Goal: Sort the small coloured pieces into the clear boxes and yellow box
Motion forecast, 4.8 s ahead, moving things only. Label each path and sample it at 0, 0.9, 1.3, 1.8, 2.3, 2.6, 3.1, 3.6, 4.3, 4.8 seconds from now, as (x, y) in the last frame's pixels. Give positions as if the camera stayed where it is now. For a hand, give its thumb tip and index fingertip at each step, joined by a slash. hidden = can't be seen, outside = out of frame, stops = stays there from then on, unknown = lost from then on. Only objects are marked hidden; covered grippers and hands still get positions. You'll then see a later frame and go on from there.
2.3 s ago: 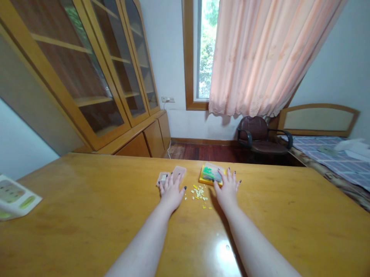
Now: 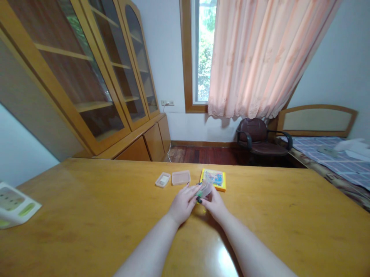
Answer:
bunch of small green pieces: (199, 195) (198, 202) (198, 202) (201, 198) (200, 200) (199, 201) (199, 200) (197, 198) (193, 199) (192, 198)
right hand: (200, 199)/(202, 183) (199, 198)/(200, 189) (201, 198)/(203, 188) (202, 197)/(202, 185) (201, 195)/(203, 188) (200, 196)/(203, 188) (200, 195)/(203, 187) (204, 194)/(204, 181) (206, 191)/(205, 184) (204, 190)/(205, 183)

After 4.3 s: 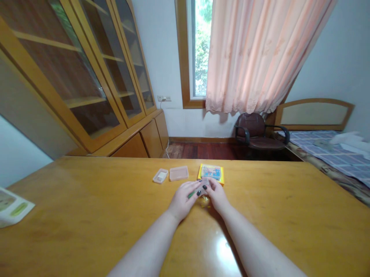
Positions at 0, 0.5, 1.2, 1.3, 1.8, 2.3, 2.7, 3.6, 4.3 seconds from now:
bunch of small green pieces: (191, 195) (190, 193) (197, 192) (197, 192) (196, 194) (192, 185) (189, 183) (193, 186) (196, 188)
left hand: (199, 194)/(203, 183) (197, 190)/(200, 183) (196, 189)/(200, 185) (197, 189)/(200, 185) (197, 189)/(201, 186) (197, 188)/(194, 177) (194, 186)/(189, 174) (196, 186)/(193, 176) (199, 189)/(194, 179)
right hand: (204, 186)/(203, 179) (202, 185)/(203, 178) (202, 185)/(202, 181) (202, 185)/(202, 182) (202, 184)/(202, 183) (207, 182)/(206, 176) (202, 188)/(205, 175) (201, 190)/(196, 185) (206, 185)/(200, 185)

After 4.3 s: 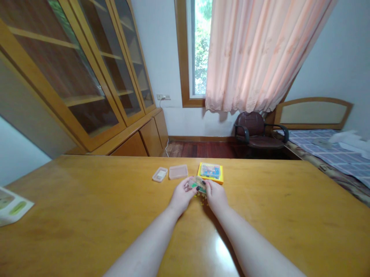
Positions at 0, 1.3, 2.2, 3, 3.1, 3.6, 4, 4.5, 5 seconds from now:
clear plastic box: (197, 185) (197, 185) (192, 180) (180, 172) (178, 171) (174, 170) stops
clear plastic box: (210, 171) (210, 171) (210, 171) (210, 171) (210, 171) (210, 170) (210, 171) (206, 174) (204, 176)
left hand: (198, 188)/(193, 177) (198, 194)/(195, 175) (192, 184)/(184, 169) (180, 178)/(176, 170) (177, 178)/(174, 170) (181, 183)/(180, 170) (183, 184)/(178, 170) (186, 184)/(181, 171) (188, 185)/(188, 173)
right hand: (205, 183)/(199, 183) (208, 180)/(204, 177) (199, 190)/(196, 178) (206, 182)/(208, 170) (206, 182)/(210, 169) (208, 182)/(211, 171) (207, 183)/(208, 172) (209, 182)/(208, 173) (212, 182)/(208, 174)

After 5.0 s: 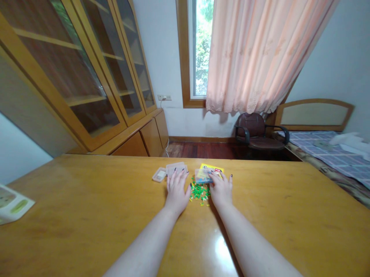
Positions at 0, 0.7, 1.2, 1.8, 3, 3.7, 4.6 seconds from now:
clear plastic box: (204, 176) (194, 185) (195, 187) (195, 186) (195, 182) (197, 184) (195, 186)
bunch of small blue pieces: (202, 182) (196, 189) (196, 189) (198, 188) (195, 186) (197, 189) hidden
left hand: (188, 185)/(188, 173) (189, 183)/(185, 171) (193, 186)/(189, 173) (196, 186)/(192, 177) (196, 190)/(191, 174) (197, 193)/(193, 174) (197, 193)/(193, 176)
right hand: (212, 182)/(208, 174) (197, 195)/(195, 183) (197, 193)/(192, 181) (201, 192)/(195, 182) (207, 182)/(204, 180) (208, 181)/(204, 178) (201, 194)/(196, 179)

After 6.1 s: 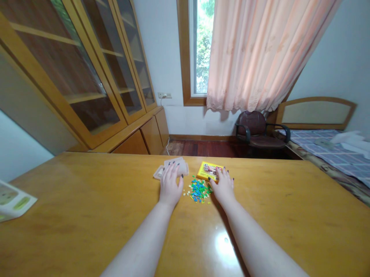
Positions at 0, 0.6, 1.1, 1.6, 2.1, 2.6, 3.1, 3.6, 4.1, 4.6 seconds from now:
yellow hinged box: (210, 172) (211, 170) (205, 170) (200, 169) (197, 167) (201, 166) (203, 167) (204, 169) (193, 170) (187, 177)
bunch of small brown pieces: hidden hidden (201, 174) (198, 180) (192, 181) (191, 182) (191, 186) stops
left hand: (181, 177)/(180, 166) (195, 191)/(193, 174) (195, 189)/(194, 176) (192, 181)/(192, 178) (188, 179)/(188, 177) (189, 180)/(189, 172) (187, 181)/(190, 171) (185, 182)/(189, 172) (188, 177)/(186, 172) (196, 189)/(192, 175)
right hand: (211, 179)/(216, 169) (212, 179)/(213, 171) (215, 175)/(215, 167) (215, 178)/(212, 169) (215, 175)/(212, 169) (213, 178)/(209, 176) (214, 178)/(211, 174) (216, 176)/(214, 172) (206, 181)/(203, 171) (199, 188)/(194, 178)

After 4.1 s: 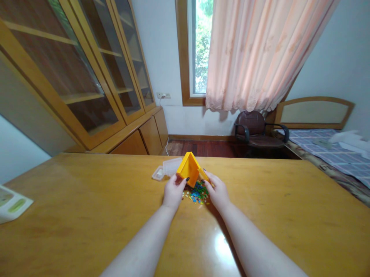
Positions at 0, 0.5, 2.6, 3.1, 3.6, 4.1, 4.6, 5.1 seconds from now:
clear plastic box: (172, 165) (172, 165) hidden (181, 165) stops
yellow hinged box: (192, 170) (187, 178) (212, 169) stops
left hand: (187, 178)/(185, 173) (196, 190)/(191, 176) unknown
right hand: (205, 182)/(203, 172) (198, 189)/(194, 179) (203, 184)/(200, 177) (204, 181)/(201, 176) stops

